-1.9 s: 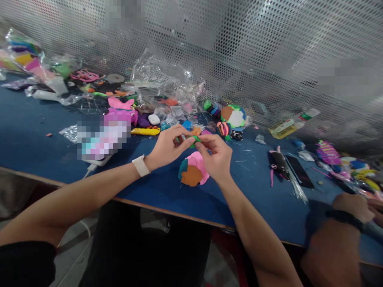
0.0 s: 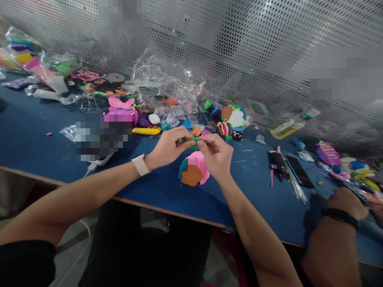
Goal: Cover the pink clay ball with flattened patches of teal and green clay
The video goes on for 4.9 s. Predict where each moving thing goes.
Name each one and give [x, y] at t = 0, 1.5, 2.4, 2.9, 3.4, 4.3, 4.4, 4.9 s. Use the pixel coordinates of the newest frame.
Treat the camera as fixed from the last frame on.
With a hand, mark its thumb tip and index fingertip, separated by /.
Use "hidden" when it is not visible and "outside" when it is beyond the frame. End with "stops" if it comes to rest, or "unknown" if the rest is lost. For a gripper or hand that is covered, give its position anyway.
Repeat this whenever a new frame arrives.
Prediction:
pink clay ball with colored patches: [194, 169] [194, 169] [194, 169] [198, 170] [198, 170] [194, 161] [193, 160] [185, 129]
flattened green clay patch: [195, 140] [194, 138] [200, 139] [215, 133] [218, 152] [222, 139] [221, 138] [215, 135]
left hand: [196, 141]/[194, 144] [195, 141]/[194, 142] [196, 140]/[189, 147] [191, 194]/[205, 150] [189, 190]/[208, 151] [201, 156]/[196, 151] [200, 157]/[197, 152] [182, 117]/[184, 124]
right hand: [198, 141]/[197, 141] [195, 143]/[200, 136] [197, 140]/[196, 143] [215, 130]/[212, 134] [216, 149]/[210, 148] [224, 135]/[213, 138] [223, 135]/[211, 137] [216, 132]/[213, 135]

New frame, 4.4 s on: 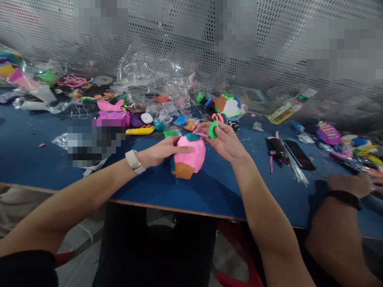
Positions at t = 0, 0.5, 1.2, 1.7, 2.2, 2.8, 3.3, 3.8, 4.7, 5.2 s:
pink clay ball with colored patches: [189, 155] [176, 125] [177, 124] [178, 126] [180, 126] [180, 132] [182, 131] [181, 130] [179, 129] [183, 127]
flattened green clay patch: [213, 130] [207, 127] [191, 138] [191, 141] [193, 141] [186, 148] [192, 149] [192, 146] [190, 143] [195, 142]
left hand: [195, 151]/[192, 147] [171, 113]/[176, 120] [169, 111]/[176, 113] [170, 111]/[179, 114] [172, 113]/[179, 116] [168, 117]/[186, 123] [174, 117]/[183, 122] [174, 115]/[183, 120] [168, 112]/[186, 124] [177, 116]/[180, 118]
right hand: [213, 126]/[204, 130] [206, 124]/[206, 127] [190, 135]/[192, 138] [195, 131]/[192, 142] [199, 127]/[192, 140] [191, 147]/[188, 147] [195, 139]/[192, 144] [198, 135]/[194, 144] [193, 142]/[189, 141] [185, 144]/[191, 142]

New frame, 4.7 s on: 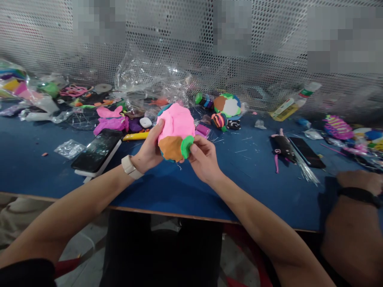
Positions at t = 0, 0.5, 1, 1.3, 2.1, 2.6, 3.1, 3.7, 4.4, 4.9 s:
pink clay ball with colored patches: [176, 132] [178, 131] [178, 130] [179, 132] [178, 131] [177, 130] [180, 133] [196, 120] [194, 122] [189, 124]
flattened green clay patch: [187, 147] [192, 145] [190, 152] [188, 155] [191, 151] [188, 147] [188, 148] [197, 137] [192, 139] [191, 142]
left hand: [164, 116]/[183, 127] [172, 119]/[177, 121] [172, 123]/[172, 120] [173, 124]/[173, 122] [174, 122]/[175, 121] [170, 118]/[176, 120] [165, 113]/[173, 120] [192, 146]/[179, 123] [186, 138]/[175, 123] [185, 142]/[180, 127]
right hand: [189, 146]/[186, 144] [182, 148]/[189, 145] [181, 153]/[181, 143] [188, 147]/[185, 146] [184, 152]/[185, 143] [185, 149]/[184, 144] [180, 156]/[184, 147] [188, 141]/[194, 137] [183, 147]/[189, 139] [181, 156]/[187, 142]

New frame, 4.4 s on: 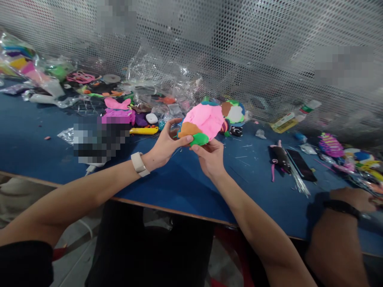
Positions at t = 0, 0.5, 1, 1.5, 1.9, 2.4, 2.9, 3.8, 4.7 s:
pink clay ball with colored patches: [203, 124] [199, 125] [197, 127] [196, 126] [195, 127] [193, 127] [193, 127] [195, 126] [204, 133]
left hand: [195, 138]/[183, 122] [194, 142]/[188, 126] [195, 145]/[189, 128] [198, 148]/[189, 127] [197, 146]/[189, 127] [198, 149]/[187, 123] [196, 145]/[187, 126] [198, 154]/[184, 108] unknown
right hand: [190, 146]/[196, 139] [188, 155]/[195, 142] [186, 152]/[196, 143] [193, 149]/[199, 141] [196, 146]/[198, 139] [202, 142]/[196, 140] [190, 153]/[194, 142] [216, 132]/[197, 138] [222, 123]/[199, 127]

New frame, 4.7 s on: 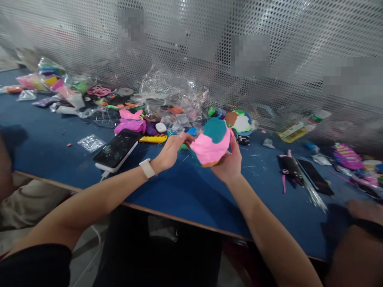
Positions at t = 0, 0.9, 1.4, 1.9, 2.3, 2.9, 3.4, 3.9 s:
pink clay ball with colored patches: [211, 143] [194, 183] [185, 180] [189, 187] [190, 183] [186, 185] [193, 181] [194, 179]
flattened green clay patch: hidden [208, 174] [199, 174] [201, 181] [204, 174] [200, 180] [211, 174] [209, 170]
green clay in plastic packet: [184, 147] [183, 143] [182, 145] [184, 145] [184, 144] [185, 141] [184, 143] [173, 130]
right hand: [230, 133]/[207, 137] [206, 149]/[196, 176] [191, 160]/[195, 168] [194, 160]/[198, 172] [187, 163]/[199, 171] [188, 169]/[195, 177] [195, 153]/[206, 169] [205, 148]/[209, 159]

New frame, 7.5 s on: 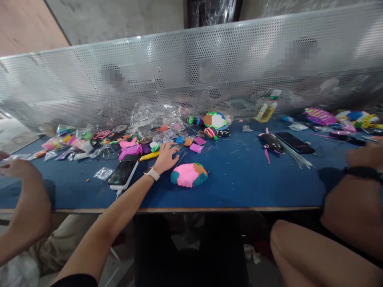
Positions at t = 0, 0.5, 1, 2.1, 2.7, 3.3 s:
left hand: [176, 155]/[178, 153] [179, 152]/[180, 149] [197, 152]/[200, 146] [190, 145]/[197, 137] [194, 149]/[194, 145] [193, 152]/[196, 149]

